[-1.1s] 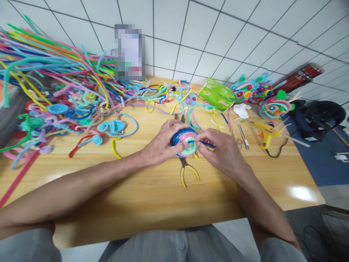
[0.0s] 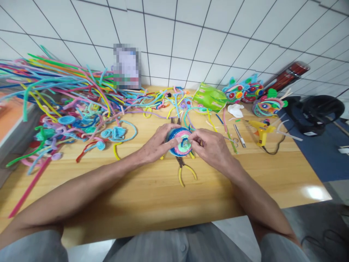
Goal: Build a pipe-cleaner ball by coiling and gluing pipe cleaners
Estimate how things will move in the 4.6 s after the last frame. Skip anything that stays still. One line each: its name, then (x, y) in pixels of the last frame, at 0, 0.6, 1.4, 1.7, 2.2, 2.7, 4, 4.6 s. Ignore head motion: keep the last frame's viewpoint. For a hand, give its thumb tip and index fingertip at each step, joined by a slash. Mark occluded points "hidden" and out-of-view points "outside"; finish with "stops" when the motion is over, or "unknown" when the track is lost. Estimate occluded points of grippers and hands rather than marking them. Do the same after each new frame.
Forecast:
right hand: (193, 140)/(190, 143) (192, 139)/(189, 141) (193, 141)/(189, 143) (193, 141)/(190, 143) (188, 146)/(188, 142) (193, 144)/(188, 145) (192, 142)/(188, 144) (211, 120)/(210, 121)

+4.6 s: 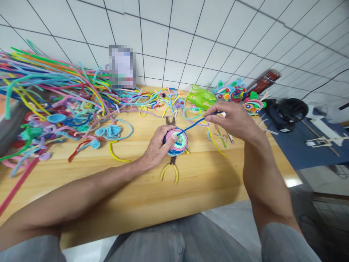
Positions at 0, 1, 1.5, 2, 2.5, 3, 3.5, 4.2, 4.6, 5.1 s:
yellow hot glue gun: (246, 123) (246, 123) (249, 122) (255, 117) (212, 131) (201, 128) (200, 132) (199, 133) (201, 133) (204, 135)
left hand: (176, 136)/(177, 129) (177, 138)/(179, 133) (177, 139)/(181, 134) (178, 143)/(182, 134) (180, 144)/(182, 134) (179, 144)/(183, 130) (180, 145)/(183, 132) stops
right hand: (204, 117)/(203, 117) (254, 130)/(267, 132) (244, 125)/(255, 129) (255, 125)/(255, 129) (219, 144)/(216, 144) (203, 143)/(204, 145) (203, 145)/(202, 143) (202, 145)/(201, 144) (203, 145)/(204, 144) (202, 146)/(203, 145)

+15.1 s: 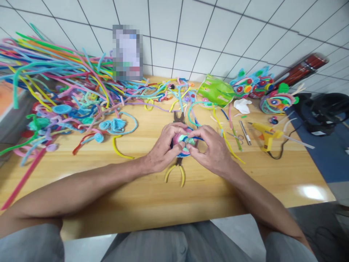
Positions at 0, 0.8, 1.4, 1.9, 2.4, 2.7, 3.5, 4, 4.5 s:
left hand: (185, 144)/(188, 135) (184, 145)/(190, 138) (184, 144)/(189, 138) (183, 144)/(187, 138) (186, 145)/(189, 130) (185, 145)/(188, 130) (185, 137)/(188, 129) (183, 139)/(187, 126) (184, 138)/(183, 125)

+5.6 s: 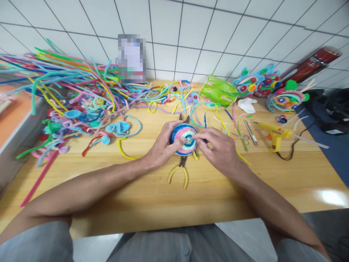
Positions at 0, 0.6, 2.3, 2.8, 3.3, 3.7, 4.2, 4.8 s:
yellow hot glue gun: (276, 133) (276, 133) (276, 133) (276, 133) (276, 135) hidden (214, 146) (212, 149)
right hand: (199, 138)/(192, 139) (200, 140)/(189, 140) (214, 126)/(211, 124) unknown

